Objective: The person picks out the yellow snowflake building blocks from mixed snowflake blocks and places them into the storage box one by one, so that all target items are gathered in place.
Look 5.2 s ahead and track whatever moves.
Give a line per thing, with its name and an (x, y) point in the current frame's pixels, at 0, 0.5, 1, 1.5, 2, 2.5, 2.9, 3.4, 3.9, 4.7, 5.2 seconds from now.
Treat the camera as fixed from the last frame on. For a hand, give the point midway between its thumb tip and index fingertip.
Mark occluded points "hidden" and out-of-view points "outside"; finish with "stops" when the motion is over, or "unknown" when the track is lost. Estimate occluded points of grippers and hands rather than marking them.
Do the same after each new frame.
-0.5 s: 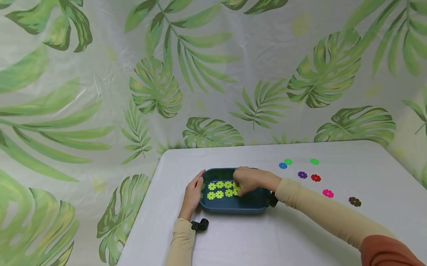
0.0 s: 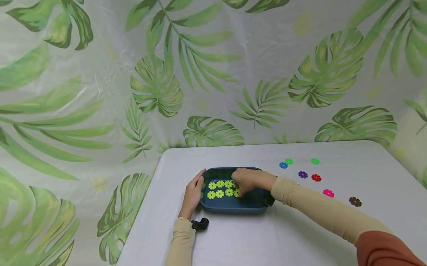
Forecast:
yellow snowflake block: hidden hidden hidden (300, 205) (300, 205) (300, 205) (300, 205) (301, 205) (298, 198) (275, 181) (257, 185)
right hand: (242, 193) (241, 193) (241, 194) (244, 177) (283, 179) (303, 199) (302, 207) (302, 207) (300, 198) (278, 183) (260, 185)

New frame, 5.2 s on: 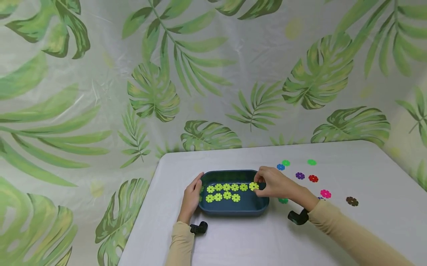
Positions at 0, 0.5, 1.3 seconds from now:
yellow snowflake block: (254, 186) (248, 192) (247, 198)
right hand: (257, 187) (250, 191) (250, 199)

